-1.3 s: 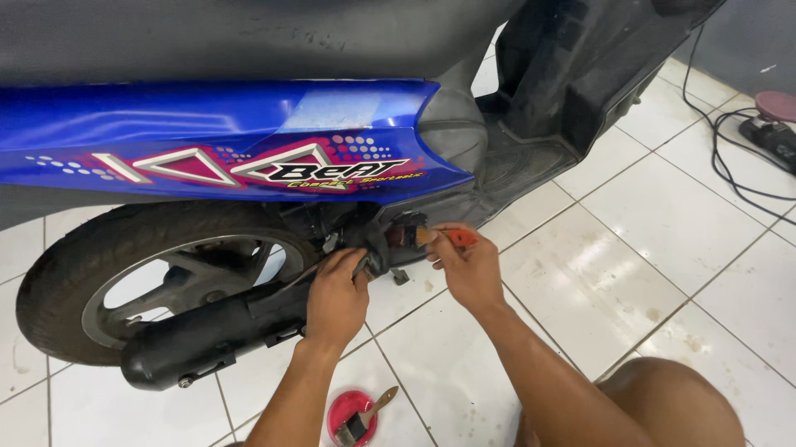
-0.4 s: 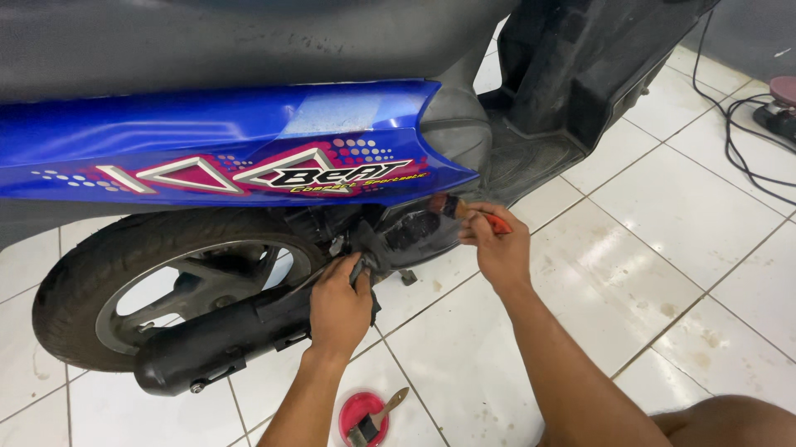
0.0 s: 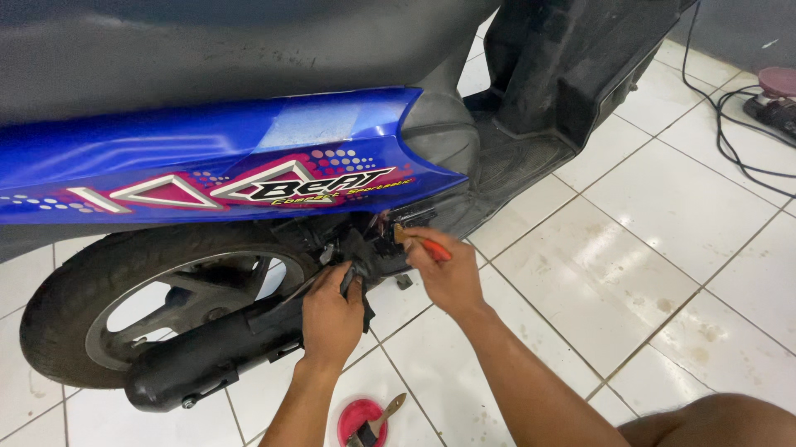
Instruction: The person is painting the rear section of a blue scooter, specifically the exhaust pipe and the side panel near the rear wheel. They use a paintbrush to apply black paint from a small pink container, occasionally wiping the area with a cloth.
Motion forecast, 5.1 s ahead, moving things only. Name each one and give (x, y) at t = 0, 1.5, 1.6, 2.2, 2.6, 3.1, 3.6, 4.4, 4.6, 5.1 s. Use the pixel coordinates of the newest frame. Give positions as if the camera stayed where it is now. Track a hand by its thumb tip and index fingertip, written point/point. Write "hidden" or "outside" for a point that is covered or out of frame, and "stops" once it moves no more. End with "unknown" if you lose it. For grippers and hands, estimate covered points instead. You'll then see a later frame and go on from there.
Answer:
paintbrush with orange-red handle: (412, 240) (493, 224) (482, 231) (496, 227) (512, 219) (435, 246) (505, 195) (471, 222) (433, 250) (413, 274)
right hand: (408, 245)/(401, 234) (490, 224)/(487, 223) (474, 230)/(476, 233) (492, 228)/(492, 228) (515, 219)/(513, 222) (430, 244)/(428, 248) (503, 195)/(503, 194) (462, 218)/(465, 224) (430, 247)/(430, 252) (406, 270)/(405, 276)

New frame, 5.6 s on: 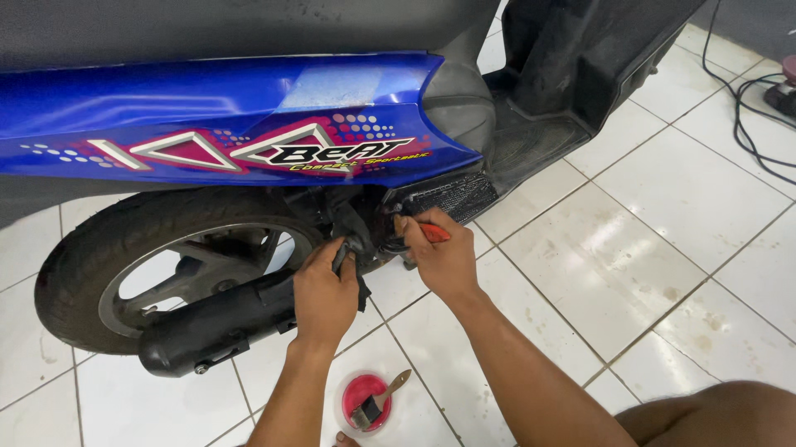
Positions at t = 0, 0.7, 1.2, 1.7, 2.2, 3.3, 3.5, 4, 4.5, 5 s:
paintbrush with orange-red handle: (412, 226) (406, 218) (412, 250) (468, 256) (472, 255) (479, 255) (492, 246) (477, 251) (484, 257) (491, 222)
dark gray cloth: (350, 248) (350, 249) (351, 248) (363, 244) (370, 245) (373, 250) (372, 247) (373, 248) (376, 247) (383, 238)
left hand: (348, 252)/(343, 237) (347, 251)/(344, 235) (349, 249)/(344, 234) (364, 245)/(360, 230) (369, 247)/(367, 232) (368, 252)/(369, 237) (369, 254)/(367, 238) (369, 254)/(370, 239) (374, 251)/(377, 235) (383, 247)/(379, 231)
right hand: (405, 221)/(404, 227) (399, 218)/(400, 212) (406, 265)/(403, 255) (463, 264)/(460, 252) (468, 259)/(465, 250) (480, 263)/(472, 252) (492, 250)/(487, 240) (485, 253)/(475, 245) (487, 263)/(476, 250) (489, 225)/(480, 213)

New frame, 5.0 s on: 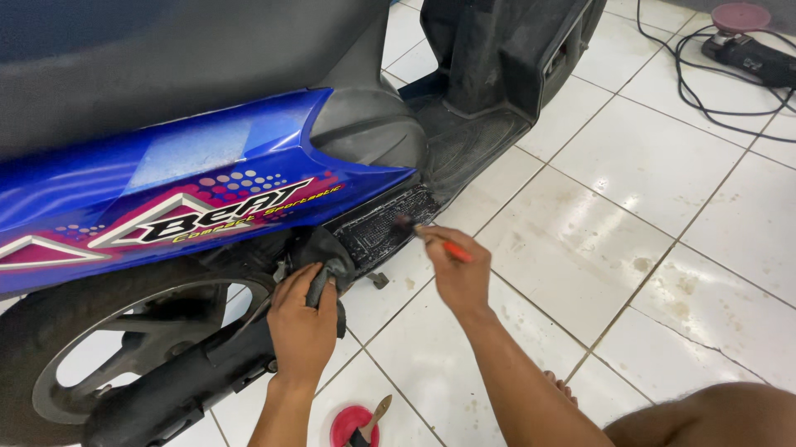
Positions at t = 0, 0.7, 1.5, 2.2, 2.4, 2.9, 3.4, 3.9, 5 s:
paintbrush with orange-red handle: (432, 238) (486, 224) (512, 219) (500, 234) (513, 231) (524, 222) (509, 228) (492, 240) (445, 251)
dark gray cloth: (327, 273) (350, 239) (416, 190) (360, 247) (364, 246) (423, 198) (389, 226) (341, 267) (324, 257)
left hand: (328, 284)/(322, 267) (359, 258)/(357, 240) (445, 204)/(446, 204) (367, 271)/(370, 247) (373, 284)/(390, 261) (454, 223)/(452, 220) (410, 262)/(418, 246) (352, 301)/(363, 270) (366, 256)/(347, 239)
right hand: (430, 241)/(419, 231) (486, 222)/(480, 215) (517, 221)/(512, 211) (508, 235)/(501, 223) (520, 233)/(513, 220) (535, 224)/(528, 212) (519, 230)/(510, 218) (501, 240)/(493, 228) (451, 253)/(443, 238)

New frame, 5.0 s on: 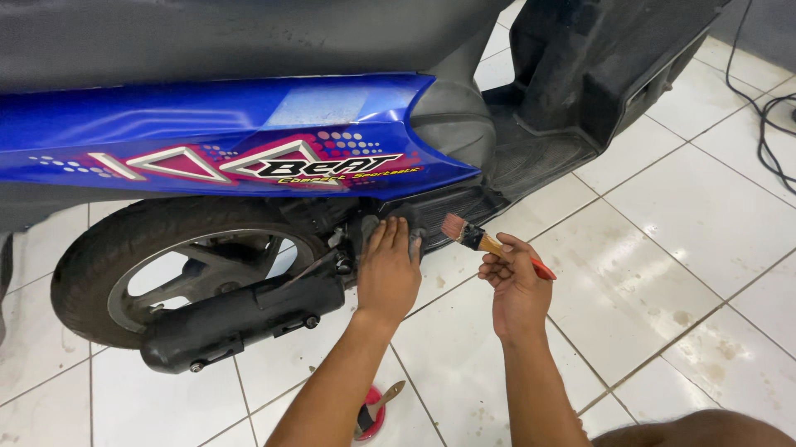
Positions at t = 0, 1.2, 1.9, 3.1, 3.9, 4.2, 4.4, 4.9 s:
paintbrush with orange-red handle: (498, 250) (395, 320) (386, 370) (379, 390) (384, 386) (388, 381) (396, 380) (389, 347)
dark gray cloth: (379, 231) (316, 354) (318, 388) (316, 378) (319, 381) (314, 383) (316, 382) (302, 367)
left hand: (419, 239)/(403, 219) (312, 359)/(315, 357) (313, 398)/(313, 404) (314, 397)/(315, 400) (308, 399)/(313, 400) (302, 402)/(307, 403) (306, 399)/(309, 399) (295, 378)/(299, 378)
right hand: (504, 252)/(498, 237) (395, 318)/(391, 315) (382, 370)/(382, 369) (376, 398)/(374, 394) (382, 388)/(381, 387) (389, 376)/(389, 382) (396, 373)/(394, 379) (392, 340)/(386, 343)

